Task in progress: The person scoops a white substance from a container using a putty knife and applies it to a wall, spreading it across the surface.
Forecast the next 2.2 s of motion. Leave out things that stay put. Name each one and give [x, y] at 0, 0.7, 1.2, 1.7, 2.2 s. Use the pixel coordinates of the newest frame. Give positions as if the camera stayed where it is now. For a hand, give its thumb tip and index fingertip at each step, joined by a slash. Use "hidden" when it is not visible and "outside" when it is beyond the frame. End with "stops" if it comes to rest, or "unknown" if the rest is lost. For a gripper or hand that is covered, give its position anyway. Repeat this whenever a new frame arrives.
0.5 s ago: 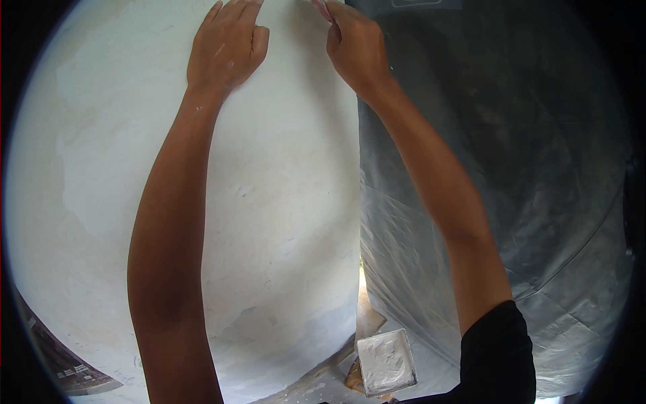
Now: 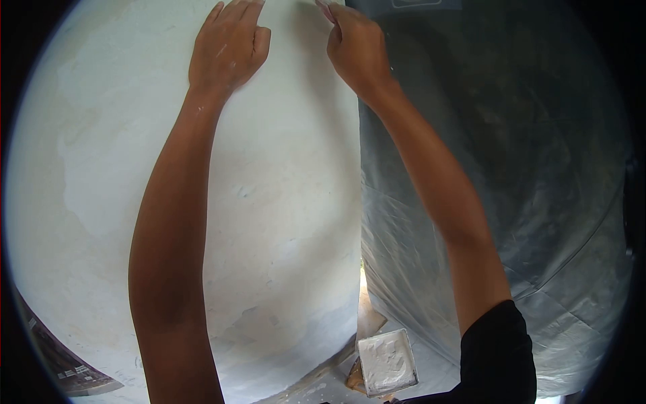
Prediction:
red-handled putty knife: [325, 9] [294, 12] [298, 15] [306, 20] [313, 23]
right hand: [333, 34]/[325, 18] [312, 30]/[304, 19] [313, 36]/[306, 24] [323, 50]/[315, 32] [330, 50]/[323, 27]

